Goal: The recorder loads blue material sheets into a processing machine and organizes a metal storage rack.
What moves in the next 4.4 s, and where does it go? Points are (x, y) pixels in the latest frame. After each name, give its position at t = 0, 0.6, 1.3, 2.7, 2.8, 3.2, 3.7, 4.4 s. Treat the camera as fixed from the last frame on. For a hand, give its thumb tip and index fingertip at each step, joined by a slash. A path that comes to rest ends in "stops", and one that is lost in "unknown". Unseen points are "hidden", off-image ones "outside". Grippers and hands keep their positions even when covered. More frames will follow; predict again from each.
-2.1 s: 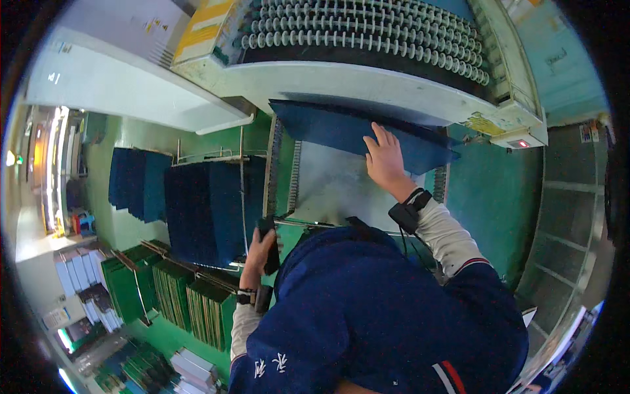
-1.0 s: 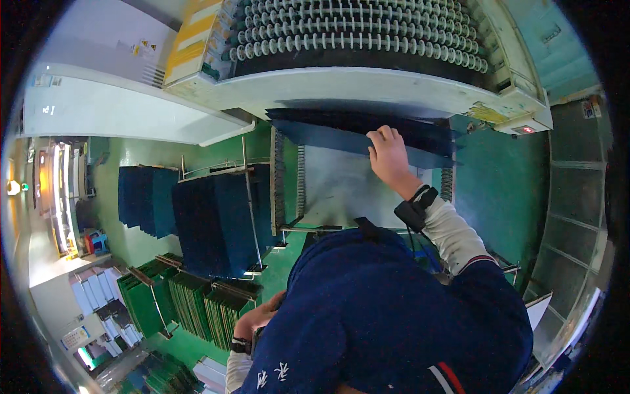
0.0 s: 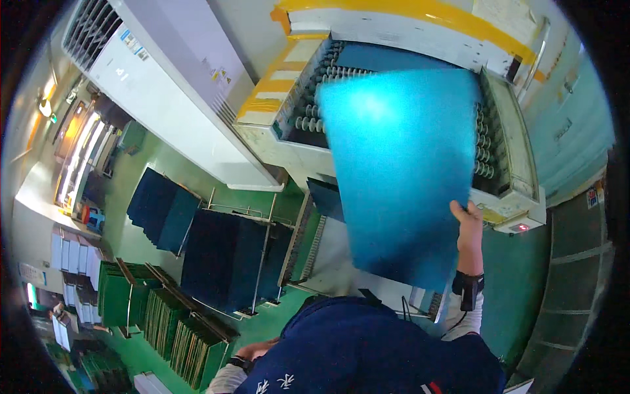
blue sheet: (402, 172) (397, 137) (406, 117) (398, 102) stops
blue sheet: (328, 200) (328, 200) (328, 200) (328, 200) (328, 200) (328, 200) (328, 200) (370, 219)
left hand: (283, 350)/(284, 338) (277, 361)/(280, 341) (276, 356)/(282, 334) (287, 346)/(292, 339) (288, 344)/(292, 338) (285, 340)/(291, 339) (283, 337)/(285, 334) (291, 345)/(292, 339)
right hand: (454, 201)/(451, 199) (414, 172)/(412, 174) (412, 161)/(404, 165) (404, 143)/(407, 128) (404, 142)/(408, 126) (405, 151)/(408, 139) (388, 223)/(390, 214) (382, 226)/(385, 220)

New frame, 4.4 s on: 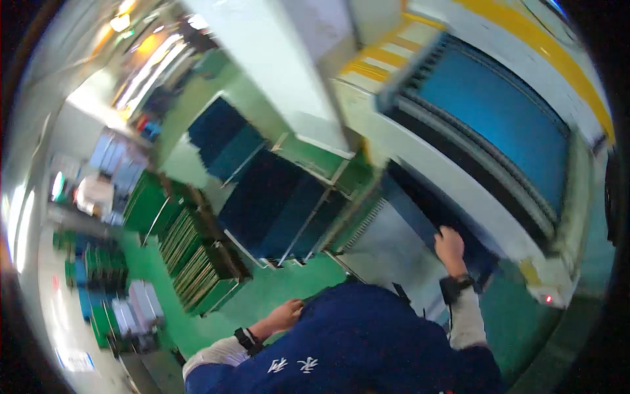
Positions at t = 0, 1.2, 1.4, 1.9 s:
blue sheet: (431, 225) (421, 233) (430, 236) (482, 207)
left hand: (303, 313)/(306, 306) (302, 346)/(307, 313) (302, 331)/(314, 301) (301, 321)/(318, 293)
right hand: (437, 235)/(442, 230) (445, 236)/(451, 232) (467, 247)/(476, 243) (512, 260)/(510, 250)

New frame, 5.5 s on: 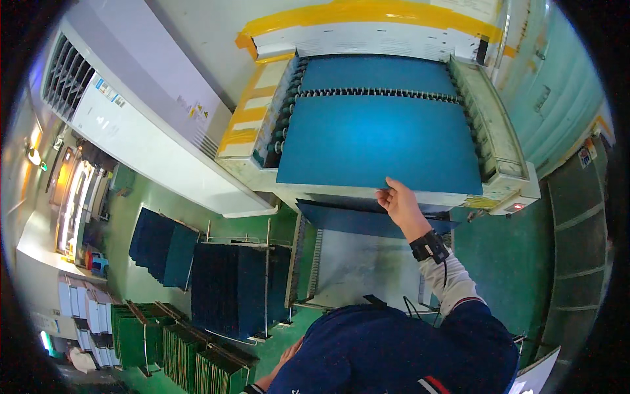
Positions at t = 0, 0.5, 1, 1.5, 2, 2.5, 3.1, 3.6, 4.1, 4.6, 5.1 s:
blue sheet: (379, 141) (375, 141) (345, 145) stops
blue sheet: (369, 221) (369, 221) (369, 221) (356, 226) (359, 219) stops
right hand: (389, 178)/(386, 183) (392, 177)/(385, 183) (376, 220)/(376, 211) (372, 219)/(373, 212) (379, 213)/(380, 203) (379, 217)/(381, 208) (382, 210)/(383, 196) stops

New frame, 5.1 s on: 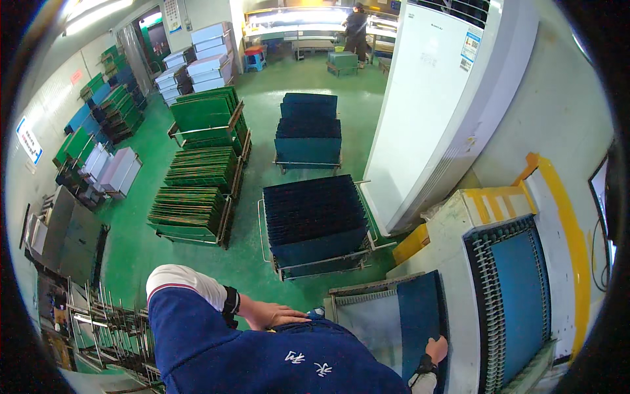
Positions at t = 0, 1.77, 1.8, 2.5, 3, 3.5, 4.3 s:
blue sheet: (420, 323) (421, 324) (420, 323) (418, 323) (428, 325) (482, 332) (491, 298)
right hand: (431, 341)/(441, 339) (432, 341)/(442, 338) (431, 341)/(442, 338) (425, 342)/(437, 339) (443, 349)/(456, 346) (484, 375)/(479, 371) (481, 344)/(477, 343)

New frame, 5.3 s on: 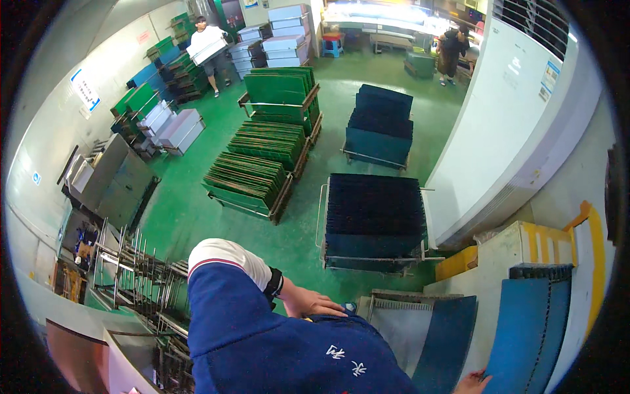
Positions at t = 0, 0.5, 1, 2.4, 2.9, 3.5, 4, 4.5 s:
blue sheet: (519, 337) (517, 345) (536, 342) (541, 347) stops
left hand: (298, 329)/(345, 314) (300, 328)/(344, 316) (304, 323)/(336, 314) (307, 318)/(332, 311) (301, 323)/(334, 316) (292, 330)/(338, 319) stops
right hand: (493, 376)/(486, 372) (491, 375)/(487, 368) (490, 367)/(481, 363) (499, 364)/(512, 365) (505, 362)/(516, 362) (510, 362)/(520, 362) (466, 355)/(472, 351) (448, 360)/(454, 362)

